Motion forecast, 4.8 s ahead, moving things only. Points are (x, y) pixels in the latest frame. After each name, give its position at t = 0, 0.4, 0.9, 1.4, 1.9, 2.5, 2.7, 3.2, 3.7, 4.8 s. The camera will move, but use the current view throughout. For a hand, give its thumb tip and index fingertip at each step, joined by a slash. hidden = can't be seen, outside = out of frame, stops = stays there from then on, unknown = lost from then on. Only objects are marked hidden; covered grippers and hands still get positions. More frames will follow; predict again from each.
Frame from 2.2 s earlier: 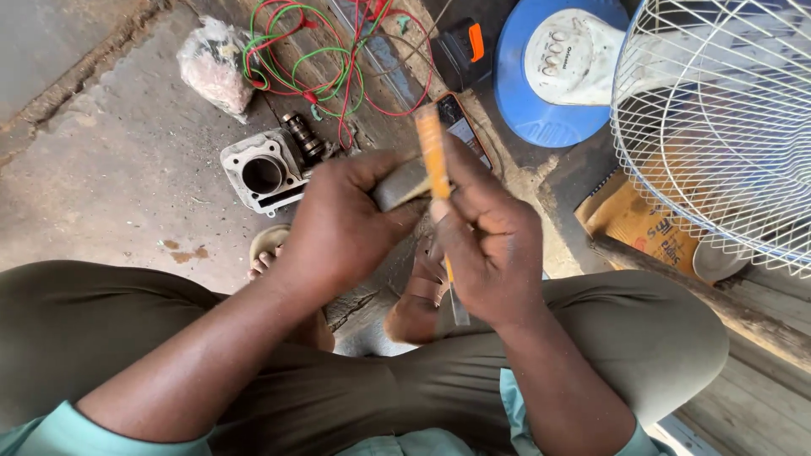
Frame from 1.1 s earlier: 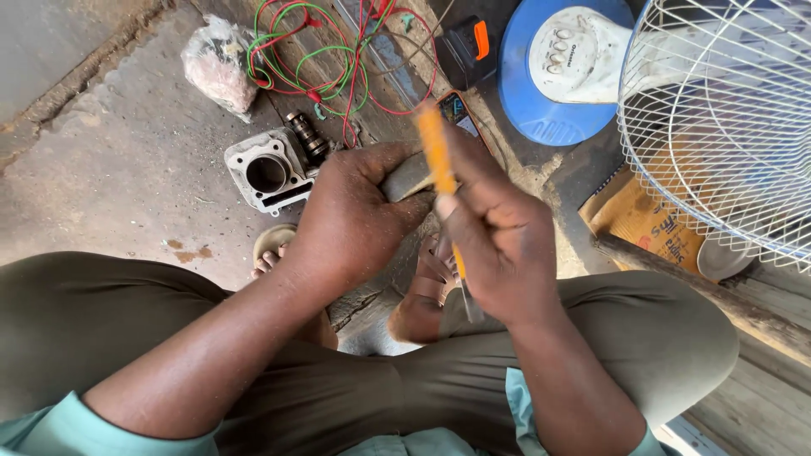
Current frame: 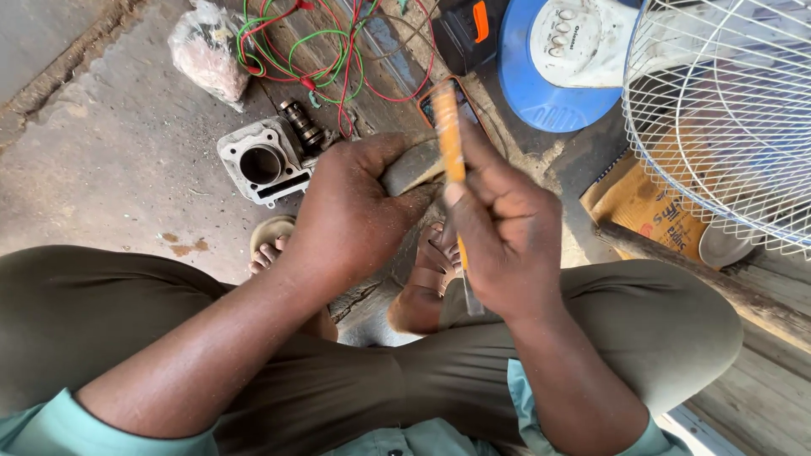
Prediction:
orange hacksaw blade: (455, 174) (452, 186) (437, 195) (439, 182) (445, 179) (447, 184) (464, 175) (458, 180) (448, 181) (461, 167)
curved grey brake shoe: (418, 166) (413, 171) (401, 162) (402, 160) (401, 155) (403, 143) (417, 154) (418, 160) (406, 152) (419, 157)
left hand: (429, 191)/(424, 170) (434, 188)/(425, 165) (427, 183)/(423, 154) (425, 182)/(423, 153) (425, 183)/(429, 148) (430, 166)/(413, 151) (430, 173)/(420, 145) (426, 174)/(416, 145) (430, 178)/(422, 155) (440, 184)/(424, 176)
right hand: (454, 186)/(463, 114) (452, 195)/(459, 123) (443, 209)/(431, 137) (442, 198)/(434, 130) (446, 195)/(442, 124) (449, 197)/(449, 127) (461, 193)/(463, 129) (453, 196)/(454, 126) (448, 196)/(440, 129) (461, 186)/(465, 118)

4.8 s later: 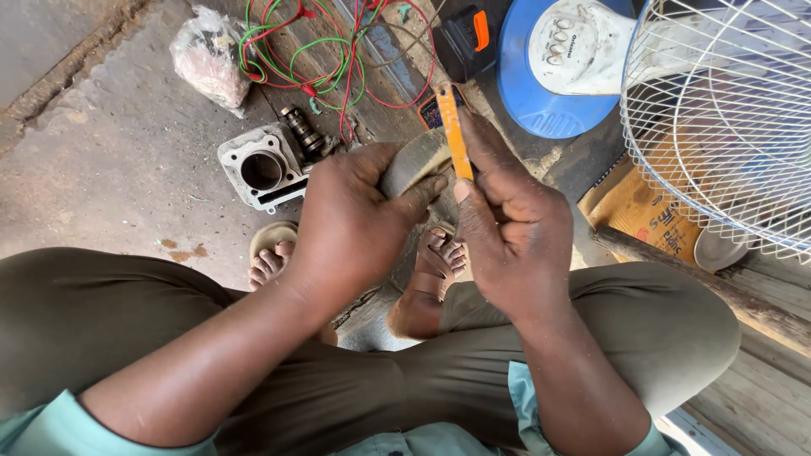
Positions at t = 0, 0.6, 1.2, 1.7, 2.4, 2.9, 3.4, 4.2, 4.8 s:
orange hacksaw blade: (463, 170) (478, 167) (482, 172) (469, 179) (469, 181) (473, 171) (472, 173) stops
curved grey brake shoe: (419, 160) (434, 174) (436, 169) (417, 146) (422, 157) (427, 163) (426, 164) (430, 174) (424, 169)
left hand: (441, 187)/(425, 179) (440, 193)/(441, 162) (436, 186)/(436, 149) (438, 170)/(427, 159) (436, 186)/(419, 167) (436, 189)/(419, 171) (436, 191)/(426, 170) (436, 193)/(425, 172) (433, 183)/(420, 158)

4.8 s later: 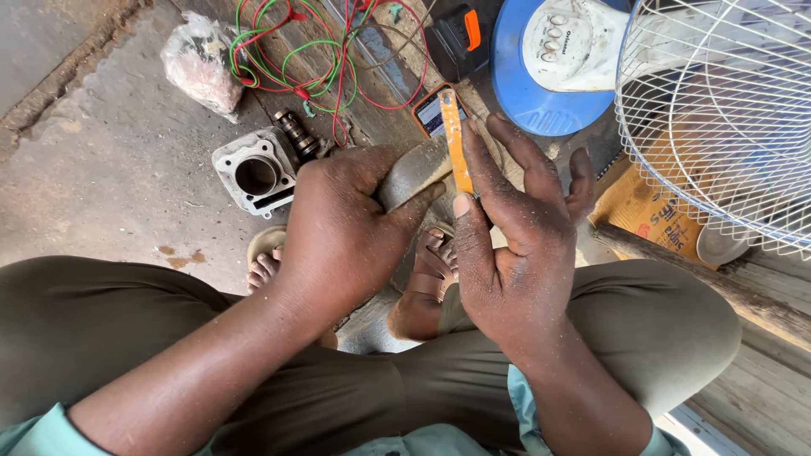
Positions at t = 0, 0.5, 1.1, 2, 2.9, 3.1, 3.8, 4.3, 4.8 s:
orange hacksaw blade: (463, 182) (454, 193) (457, 190) (456, 182) (457, 197) (455, 201) (467, 186) (456, 196) (451, 192)
curved grey brake shoe: (417, 172) (410, 164) (412, 161) (411, 163) (416, 168) (412, 166) (421, 164) (410, 157) (408, 155)
left hand: (426, 186)/(413, 162) (422, 191)/(409, 173) (420, 191)/(408, 168) (423, 182)/(423, 140) (430, 195)/(429, 143) (425, 187)/(426, 143) (425, 191)/(430, 142) (425, 190)/(425, 151) (420, 184)/(417, 147)

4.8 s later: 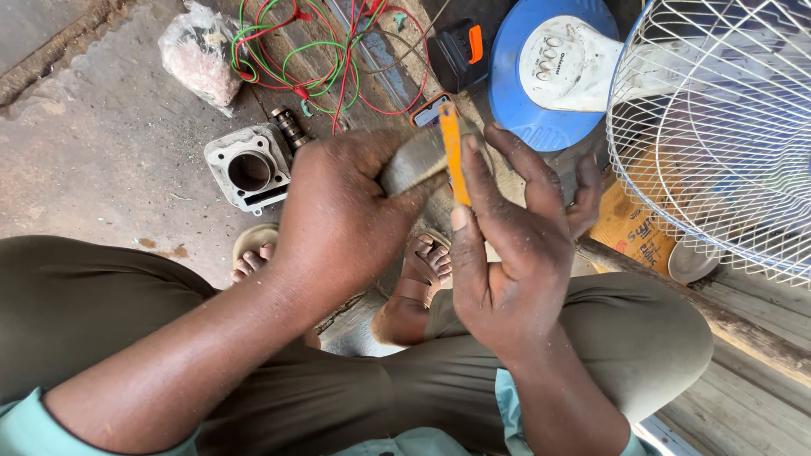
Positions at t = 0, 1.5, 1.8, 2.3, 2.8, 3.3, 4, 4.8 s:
left hand: (430, 186)/(429, 150) (432, 183)/(428, 146) (432, 183)/(428, 149) (430, 186)/(423, 165) (430, 195)/(423, 170) (429, 194)/(423, 171) (435, 193)/(433, 157) (427, 192)/(433, 146)

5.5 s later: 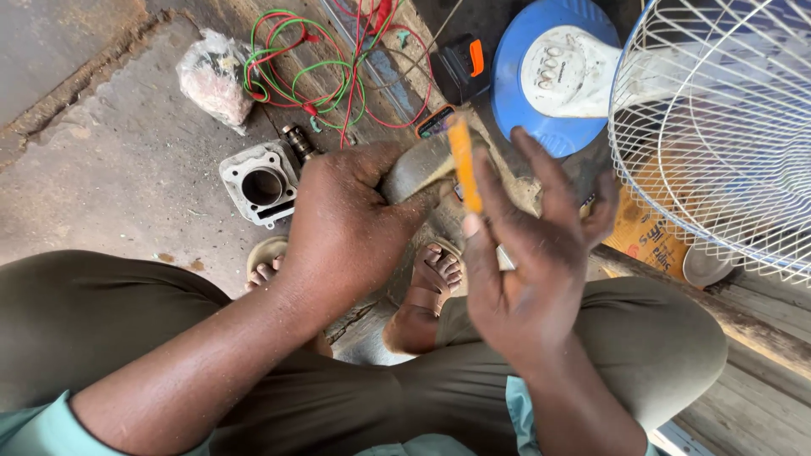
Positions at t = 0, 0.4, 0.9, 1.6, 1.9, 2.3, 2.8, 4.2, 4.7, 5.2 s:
orange hacksaw blade: (471, 203) (469, 202) (479, 197) (467, 213) (474, 204) (481, 198) (509, 217) (495, 195) (492, 191) (496, 204)
curved grey brake shoe: (422, 167) (422, 172) (433, 179) (421, 159) (423, 160) (433, 183) (442, 168) (441, 177) (441, 180) (427, 169)
left hand: (433, 198)/(432, 168) (437, 198)/(431, 173) (435, 201)/(435, 166) (445, 193)/(434, 165) (443, 194)/(435, 165) (442, 199)/(439, 172) (463, 205)/(452, 156) (412, 209)/(445, 135) (413, 205)/(436, 143) (414, 195)/(435, 132)
right hand: (463, 223)/(475, 162) (466, 219)/(477, 161) (472, 220)/(485, 157) (466, 227)/(478, 166) (471, 220)/(483, 158) (473, 217)/(488, 154) (493, 235)/(526, 173) (496, 215)/(502, 155) (496, 211)/(500, 155) (486, 235)/(494, 153)

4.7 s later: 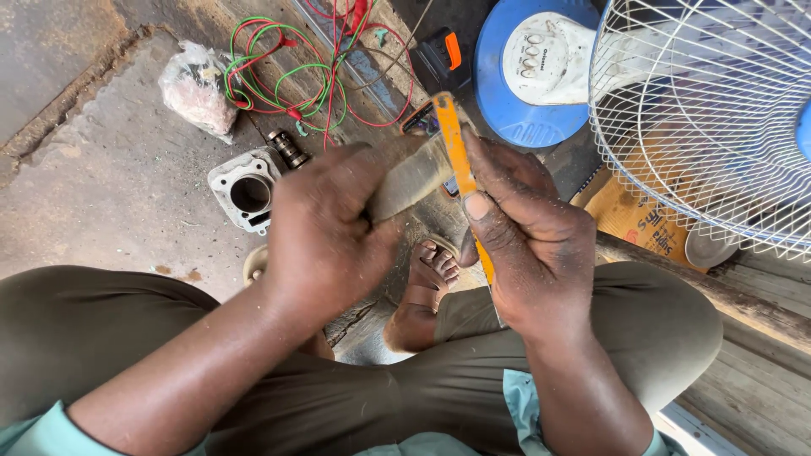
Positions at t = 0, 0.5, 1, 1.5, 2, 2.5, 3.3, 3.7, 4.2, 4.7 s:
orange hacksaw blade: (466, 185) (472, 198) (469, 191) (466, 192) (487, 190) (462, 192) (458, 196) (458, 196) (437, 207) (484, 224)
curved grey brake shoe: (413, 177) (399, 167) (410, 188) (406, 169) (396, 155) (396, 161) (380, 147) (364, 124) (421, 218) (404, 180)
left hand: (389, 204)/(405, 140) (389, 194)/(402, 129) (390, 217)/(413, 137) (380, 183)/(393, 120) (376, 184)/(396, 122) (383, 190)/(402, 129) (361, 174)/(375, 110) (358, 185)/(364, 131) (382, 214)/(406, 160) (403, 199)/(413, 151)
right hand: (471, 204)/(471, 148) (465, 229)/(466, 146) (475, 213)/(480, 164) (470, 218)/(473, 168) (489, 211)/(500, 155) (466, 213)/(475, 161) (464, 217)/(468, 165) (463, 211)/(468, 158) (449, 226)/(446, 178) (485, 243)/(515, 181)

